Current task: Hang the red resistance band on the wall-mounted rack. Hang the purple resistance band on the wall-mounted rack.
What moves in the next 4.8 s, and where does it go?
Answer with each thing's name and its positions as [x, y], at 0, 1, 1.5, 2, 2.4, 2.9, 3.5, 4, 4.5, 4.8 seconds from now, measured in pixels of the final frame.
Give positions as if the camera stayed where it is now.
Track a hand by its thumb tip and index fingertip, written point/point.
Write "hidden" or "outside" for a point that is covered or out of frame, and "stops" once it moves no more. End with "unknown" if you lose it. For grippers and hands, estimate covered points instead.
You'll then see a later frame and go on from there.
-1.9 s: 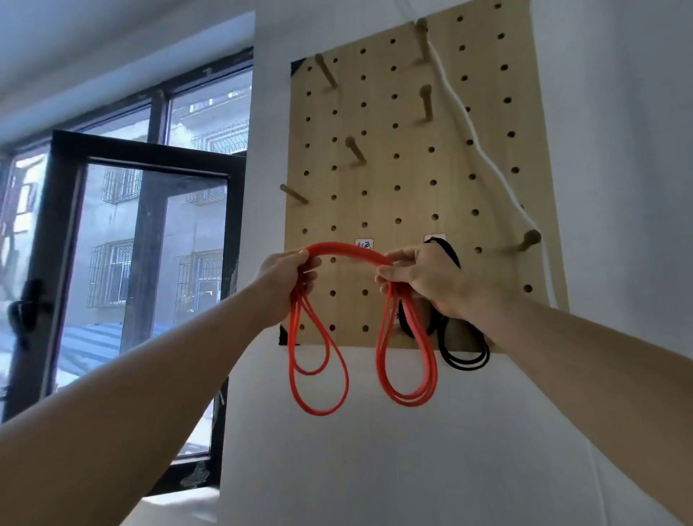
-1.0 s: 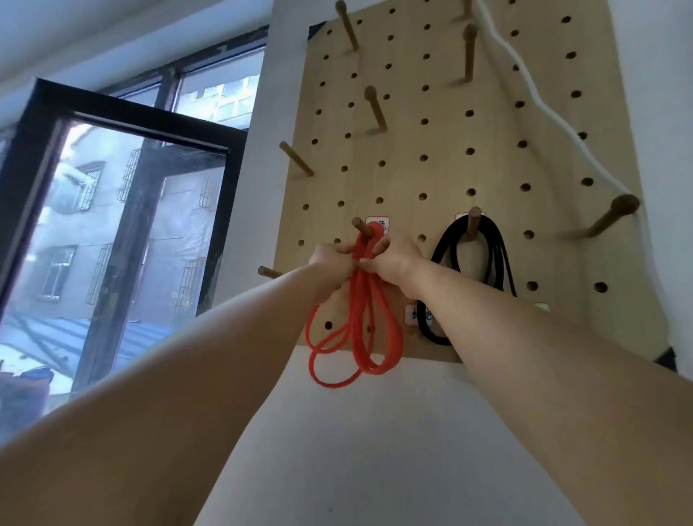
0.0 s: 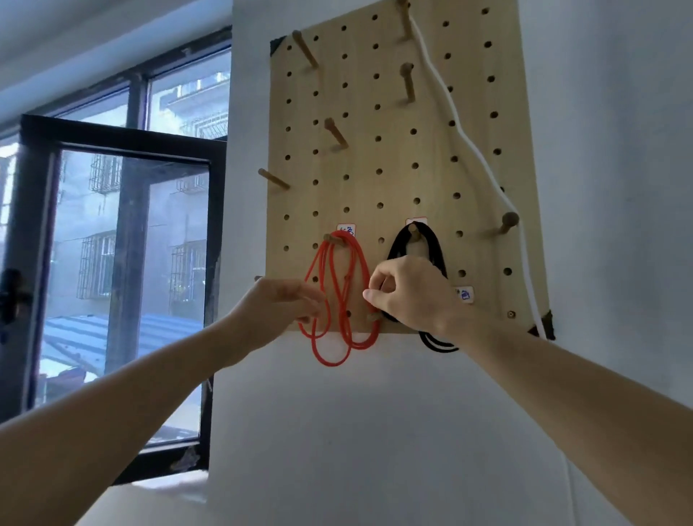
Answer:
purple resistance band: hidden outside outside outside outside outside outside outside outside [475, 458]
left hand: [312, 306]/[323, 306] outside outside outside outside outside outside outside [403, 508]/[403, 493] [429, 414]/[427, 403]
right hand: [364, 289]/[372, 292] outside outside outside outside outside outside outside [473, 498]/[458, 493] [484, 382]/[474, 387]

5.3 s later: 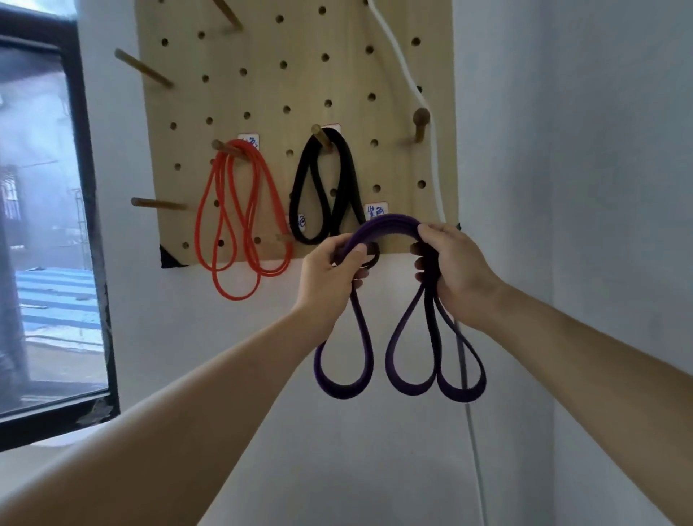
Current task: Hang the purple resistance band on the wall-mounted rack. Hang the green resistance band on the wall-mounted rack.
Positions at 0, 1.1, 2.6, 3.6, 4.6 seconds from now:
left hand: [359, 248]/[362, 238] [362, 244]/[362, 238] [343, 297]/[348, 267] outside outside
right hand: [420, 230]/[408, 231] [393, 247]/[390, 230] [347, 192]/[355, 235] outside/[279, 496] outside

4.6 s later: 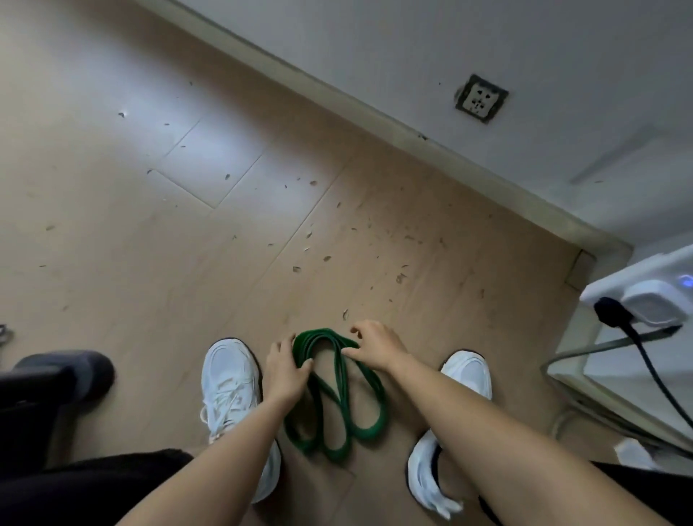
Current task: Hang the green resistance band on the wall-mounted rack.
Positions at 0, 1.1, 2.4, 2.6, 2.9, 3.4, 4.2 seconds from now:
green resistance band: [337, 390] [360, 362] hidden hidden hidden hidden hidden
left hand: [311, 363]/[294, 339] [341, 373]/[341, 351] unknown
right hand: [339, 351]/[352, 333] [398, 360]/[389, 345] unknown

